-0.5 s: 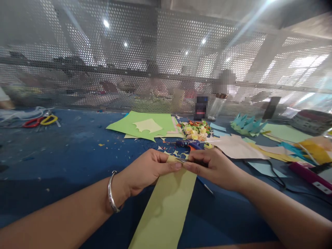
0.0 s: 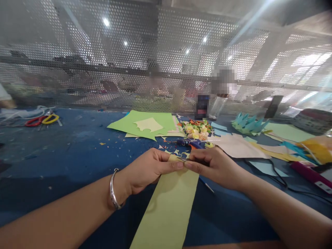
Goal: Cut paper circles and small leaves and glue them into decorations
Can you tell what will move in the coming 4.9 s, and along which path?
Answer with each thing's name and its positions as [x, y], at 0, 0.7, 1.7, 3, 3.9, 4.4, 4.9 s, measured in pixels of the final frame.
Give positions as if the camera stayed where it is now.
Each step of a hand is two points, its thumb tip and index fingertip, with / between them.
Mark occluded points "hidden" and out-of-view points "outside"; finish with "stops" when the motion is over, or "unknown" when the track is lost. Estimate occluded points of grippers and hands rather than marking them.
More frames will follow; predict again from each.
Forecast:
long pale yellow-green paper sheet: [168, 206] [171, 207] [172, 201] [173, 206] [171, 207] [159, 210] [116, 169]
left hand: [189, 165]/[186, 175] [189, 166]/[185, 177] [188, 165]/[182, 176] [189, 171]/[186, 179] [189, 173]/[183, 181] [187, 171]/[179, 181] [139, 137]/[137, 133]

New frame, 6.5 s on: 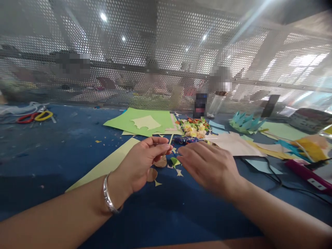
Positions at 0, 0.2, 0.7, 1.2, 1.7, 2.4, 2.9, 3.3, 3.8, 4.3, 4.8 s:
thin pale yellow paper sliver: [170, 141] [174, 145] [172, 145] [174, 150] [177, 152] [177, 155] [169, 143] [167, 141] [171, 151] [169, 162] [167, 165]
thin blue pen-like craft tool: [196, 175] [196, 175] [196, 175] [196, 175] [196, 175] [196, 175] [196, 175] [187, 162] [185, 159] [189, 164] [191, 165]
left hand: [172, 146]/[168, 143] [177, 150]/[170, 147] [177, 149]/[169, 146] [180, 154]/[174, 148] [180, 157]/[174, 153] [182, 162]/[174, 156] [175, 146]/[169, 141] [172, 144]/[169, 141] [176, 155]/[172, 154] [176, 148]/[174, 160] [179, 154]/[172, 164]
right hand: [183, 159]/[180, 156] [178, 167]/[169, 164] [175, 164]/[171, 164] [177, 152]/[176, 153] [177, 152]/[179, 147] [178, 152]/[180, 146] [185, 157]/[187, 160] [197, 169]/[199, 172] [192, 165]/[192, 166] [192, 167]/[195, 172] [190, 167]/[193, 172]

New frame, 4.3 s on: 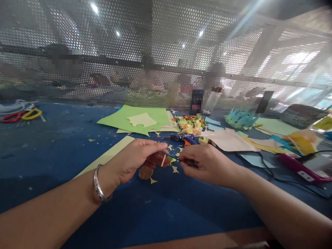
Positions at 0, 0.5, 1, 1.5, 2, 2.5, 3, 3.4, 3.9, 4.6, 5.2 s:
left hand: [170, 146]/[168, 157] [173, 152]/[166, 162] [168, 155]/[165, 165] [168, 153]/[164, 166] [170, 157]/[167, 163] [170, 155]/[166, 163] [171, 154]/[167, 161] [169, 156]/[166, 159] [170, 158]/[165, 156] [169, 159]/[167, 162] [168, 167]/[164, 162]
right hand: [187, 164]/[190, 169] [185, 164]/[187, 169] [185, 163]/[188, 168] [185, 161]/[184, 165] [185, 162]/[183, 165] [185, 162]/[183, 165] [185, 160]/[183, 163] [183, 161]/[183, 163] [182, 160]/[182, 163] [180, 161]/[182, 165] [179, 166]/[183, 168]

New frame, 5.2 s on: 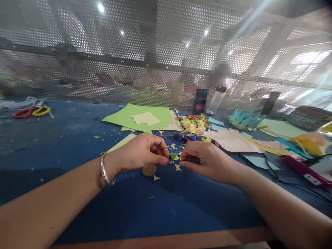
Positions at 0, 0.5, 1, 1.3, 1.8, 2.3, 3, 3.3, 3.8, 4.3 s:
thin pale yellow paper sliver: [170, 162] [169, 162] [171, 161] hidden hidden hidden hidden [157, 158] [158, 154] [153, 149]
thin blue pen-like craft tool: [184, 162] [184, 162] [185, 163] [185, 156] [183, 151] [183, 151] [184, 150] [184, 151] [185, 150] [186, 149]
left hand: [172, 164]/[168, 159] [171, 164]/[168, 158] [172, 163]/[169, 160] [175, 153]/[171, 151] [173, 150]/[169, 144] [173, 150]/[169, 144] [173, 149]/[169, 152] [173, 148]/[169, 152] [169, 141]/[163, 145] [164, 138]/[158, 140]
right hand: [182, 163]/[186, 165] [183, 162]/[185, 166] [182, 162]/[187, 168] [184, 156]/[187, 162] [185, 151]/[187, 156] [184, 152]/[187, 157] [186, 152]/[188, 158] [185, 152]/[188, 159] [186, 151]/[189, 157] [187, 150]/[191, 156]

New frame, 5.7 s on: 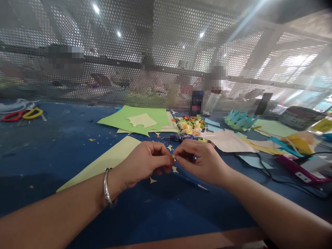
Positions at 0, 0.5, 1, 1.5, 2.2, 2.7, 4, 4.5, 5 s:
small green paper leaf piece: [171, 160] [171, 160] [171, 160] [171, 154] [172, 143] [172, 145] [173, 156] [170, 160] [166, 168]
left hand: [176, 161]/[170, 165] [177, 151]/[171, 158] [168, 156]/[163, 160] [159, 153]/[160, 156] [170, 143]/[170, 140] [172, 143]/[172, 141] [171, 157]/[171, 155] [171, 157]/[169, 156] [169, 164]/[167, 163]
right hand: [178, 157]/[176, 162] [179, 153]/[177, 157] [177, 155]/[178, 159] [177, 154]/[178, 159] [175, 153]/[175, 152] [178, 149]/[177, 148] [179, 157]/[176, 160] [179, 161]/[173, 162] [175, 168]/[170, 168]

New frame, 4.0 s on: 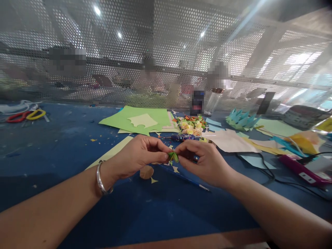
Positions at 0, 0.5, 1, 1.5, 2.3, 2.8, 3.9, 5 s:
thin pale yellow paper sliver: hidden hidden hidden hidden [163, 166] [166, 158] hidden hidden
small green paper leaf piece: [173, 156] [171, 160] [167, 168] [165, 175] [169, 166] [171, 159] [169, 163] [169, 164]
left hand: [172, 157]/[172, 155] [172, 157]/[170, 156] [170, 165]/[168, 163] [172, 164]/[169, 164] [171, 161]/[167, 155] [170, 155]/[166, 154] [171, 160]/[167, 162] [166, 162]/[167, 162]
right hand: [180, 157]/[177, 160] [180, 161]/[174, 162] [175, 169]/[170, 168] [175, 174]/[170, 173] [175, 168]/[171, 168] [178, 162]/[175, 160] [176, 165]/[172, 165] [176, 165]/[173, 164]

